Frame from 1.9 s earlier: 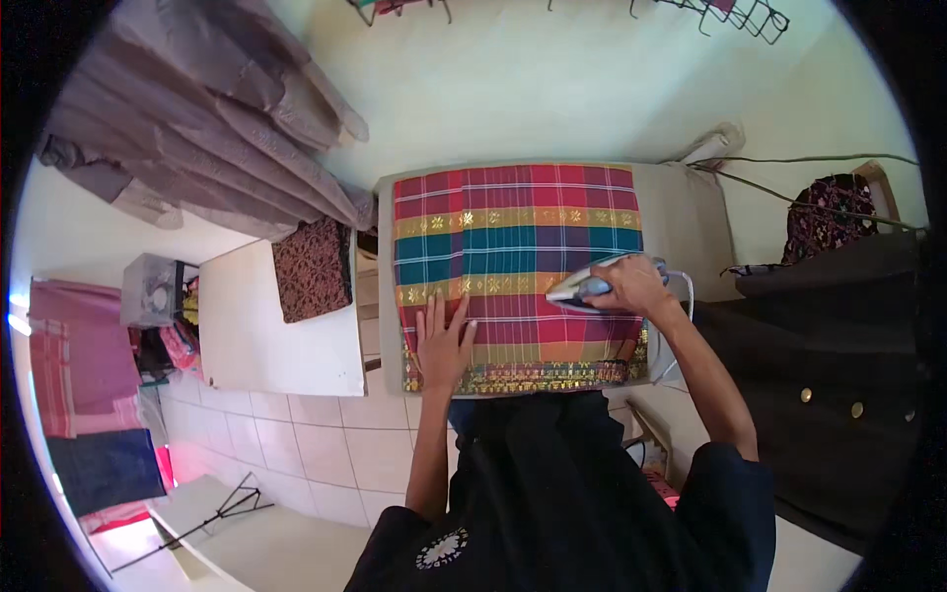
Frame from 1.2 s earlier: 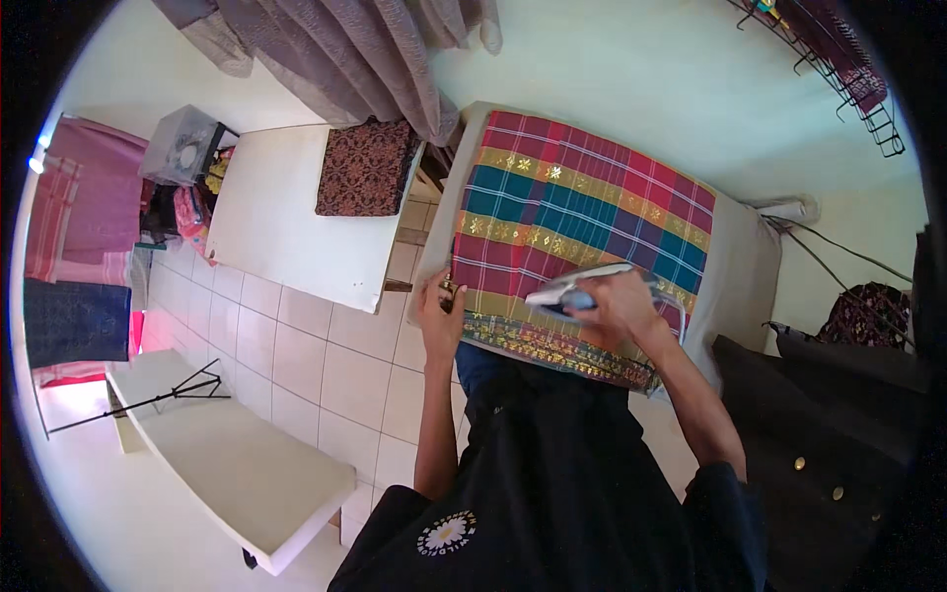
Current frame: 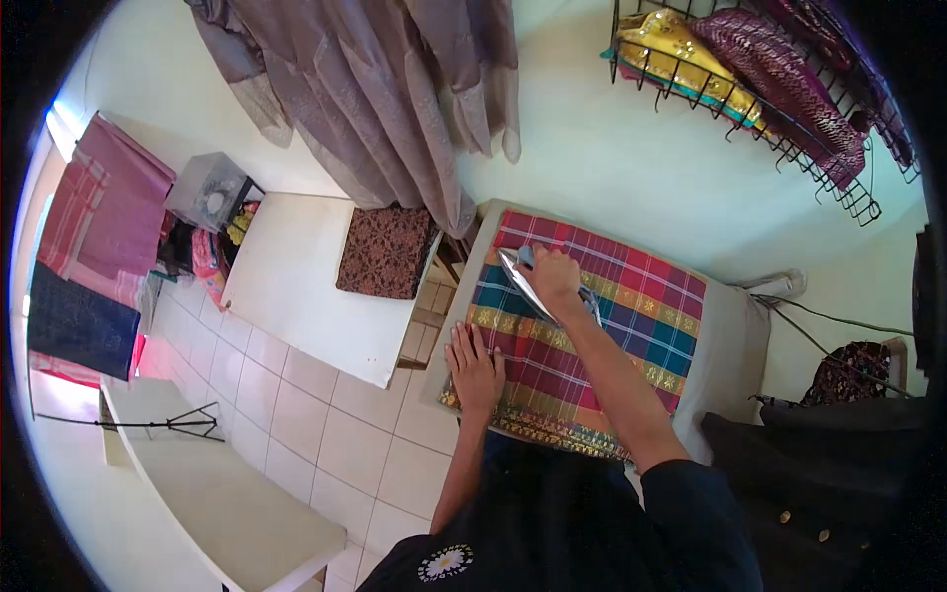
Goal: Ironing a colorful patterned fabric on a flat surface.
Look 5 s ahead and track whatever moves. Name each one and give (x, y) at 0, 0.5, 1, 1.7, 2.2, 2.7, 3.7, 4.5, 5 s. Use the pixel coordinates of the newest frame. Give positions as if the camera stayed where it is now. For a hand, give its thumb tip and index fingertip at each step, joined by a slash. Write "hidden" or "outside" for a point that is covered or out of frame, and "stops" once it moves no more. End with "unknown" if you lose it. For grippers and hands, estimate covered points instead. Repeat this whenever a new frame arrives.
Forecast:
blue and silver clothes iron: (542, 286) (546, 281) (544, 256) (671, 315) (645, 303) (567, 257) (659, 325) (550, 333) (546, 335)
left hand: (498, 349)/(472, 326) (513, 308)/(496, 284) (513, 307)/(494, 283) (510, 307)/(492, 284) (542, 255)/(538, 236) (528, 243)/(523, 223) (508, 344)/(509, 318) (472, 359)/(454, 345) (469, 338)/(459, 334)
right hand: (516, 266)/(536, 251) (521, 265)/(543, 249) (520, 234)/(540, 223) (662, 298)/(679, 289) (634, 293)/(650, 279) (536, 248)/(550, 231) (648, 318)/(663, 307) (534, 339)/(541, 312) (527, 342)/(537, 317)

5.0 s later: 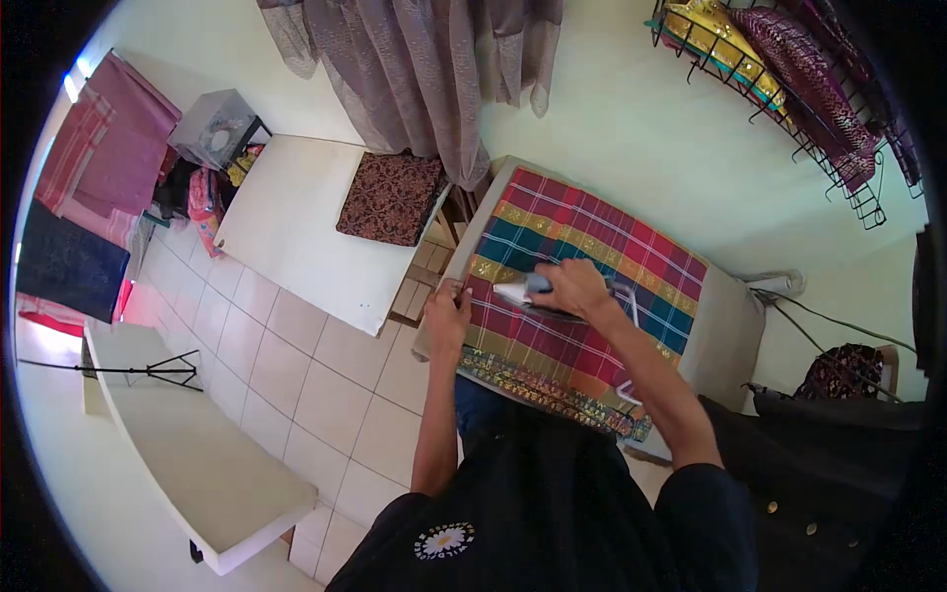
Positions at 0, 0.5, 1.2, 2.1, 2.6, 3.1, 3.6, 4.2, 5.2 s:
blue and silver clothes iron: (549, 293) (527, 298) (562, 353) (655, 337) (678, 300) (664, 284) (625, 261) (561, 215) (648, 299)
left hand: (470, 290)/(460, 284) (458, 301)/(452, 289) (497, 326)/(492, 300) (579, 328)/(586, 301) (577, 326)/(589, 303) (574, 314)/(578, 292) (542, 253)/(541, 229) (541, 255)/(523, 220) (496, 292)/(485, 262)
right hand: (529, 298)/(541, 275) (505, 293)/(522, 271) (547, 351)/(570, 335) (651, 319)/(673, 325) (680, 273)/(697, 282) (662, 264)/(679, 266) (612, 247)/(632, 238) (540, 202)/(557, 190) (638, 295)/(653, 279)

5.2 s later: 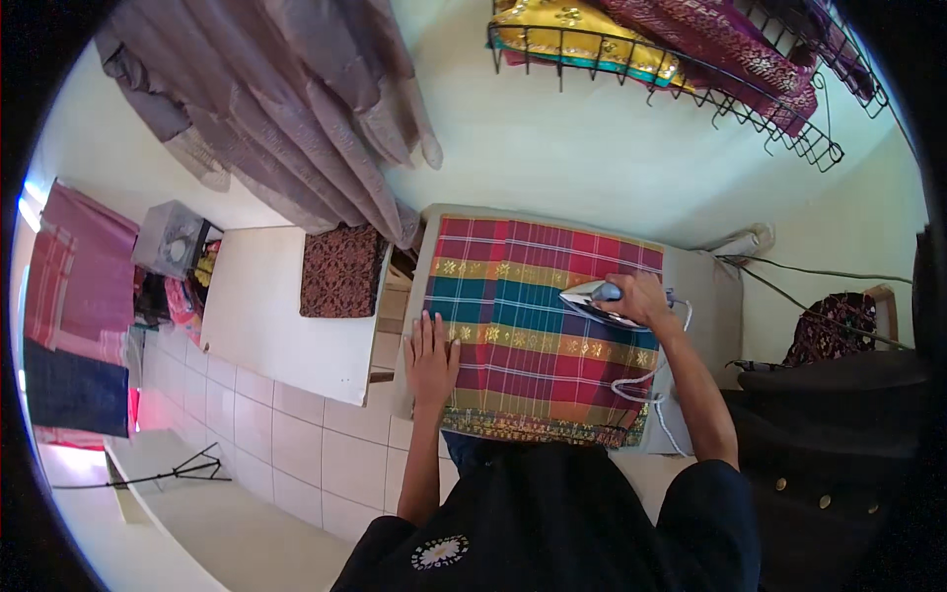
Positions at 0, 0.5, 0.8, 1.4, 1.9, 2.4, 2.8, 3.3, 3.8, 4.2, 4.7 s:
blue and silver clothes iron: (608, 305) (511, 277) (487, 302) (470, 334) (476, 344) (471, 310) (477, 277) (495, 248) (490, 250) (580, 279) (616, 319)
left hand: (456, 342)/(438, 316) (440, 369)/(421, 364) (443, 386)/(422, 378) (436, 398)/(427, 393) (440, 362)/(422, 337) (468, 342)/(433, 322) (488, 314)/(453, 291) (491, 307)/(468, 288) (482, 277)/(461, 251) (477, 277)/(460, 250) (474, 274)/(461, 251)
right hand: (596, 305)/(609, 283) (502, 288)/(495, 260) (468, 326)/(474, 302) (456, 354)/(462, 336) (456, 372)/(460, 355) (461, 317)/(467, 294) (462, 268)/(474, 246) (482, 240)/(498, 226) (470, 239)/(487, 228) (571, 264)/(592, 259) (611, 309)/(625, 295)

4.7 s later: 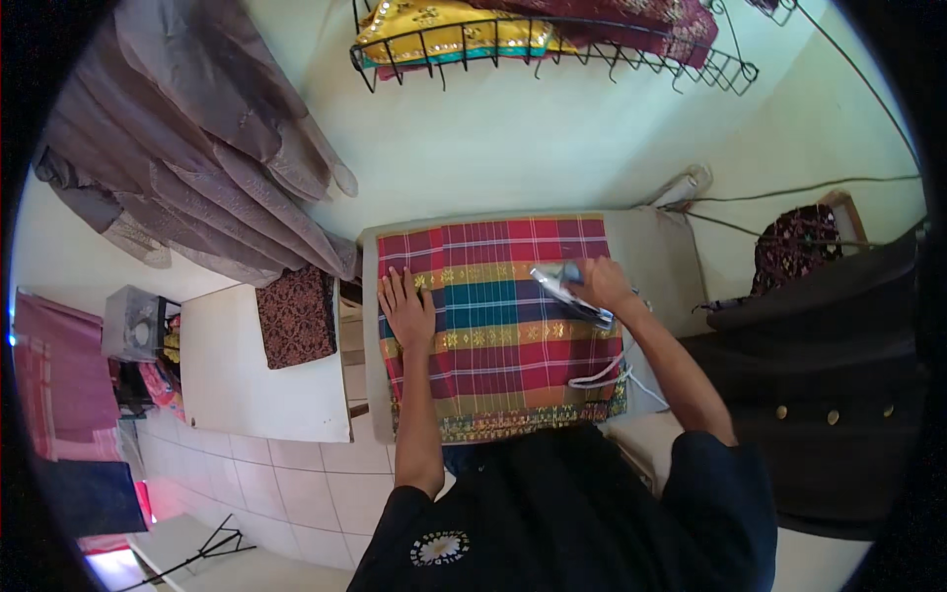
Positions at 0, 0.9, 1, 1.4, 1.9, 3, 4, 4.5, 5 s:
blue and silver clothes iron: (571, 295) (561, 354) (552, 353) (499, 374) (583, 355) (539, 336) (586, 272) (489, 275) (438, 262)
left hand: (421, 287)/(403, 267) (452, 376)/(442, 350) (452, 376)/(442, 350) (428, 378)/(430, 352) (462, 377)/(446, 354) unknown
right hand: (564, 286)/(574, 269) (549, 371)/(553, 345) (533, 367)/(542, 343) (462, 406)/(472, 382) (572, 352)/(588, 332) (543, 307)/(566, 303) (587, 254)/(600, 252) (462, 279)/(471, 262) (421, 257)/(424, 250)

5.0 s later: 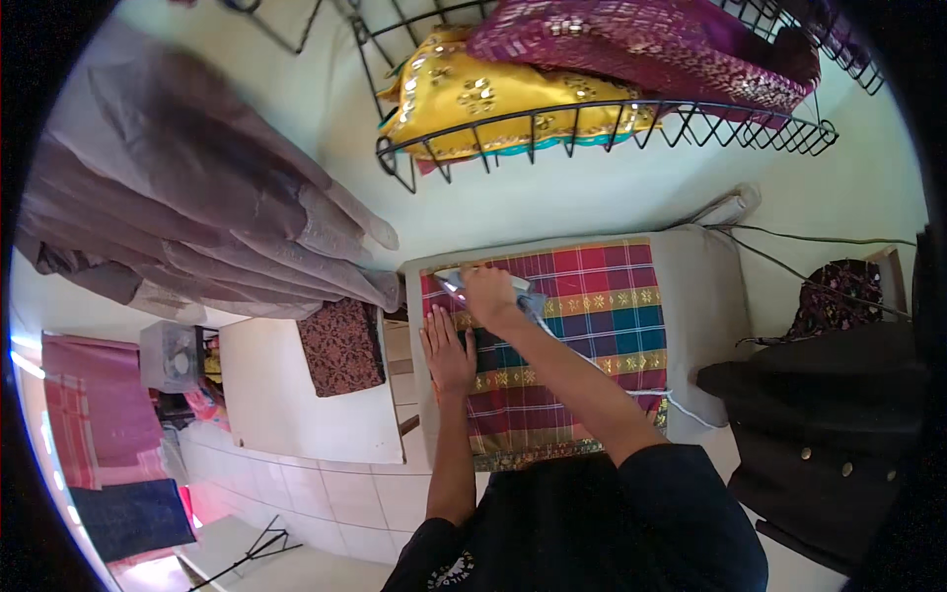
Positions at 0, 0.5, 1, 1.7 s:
blue and silver clothes iron: (484, 293) (634, 281) (679, 309) (717, 315)
right hand: (465, 286)/(468, 277) (626, 259)/(647, 258) (675, 291)/(694, 283) (637, 378)/(645, 347)

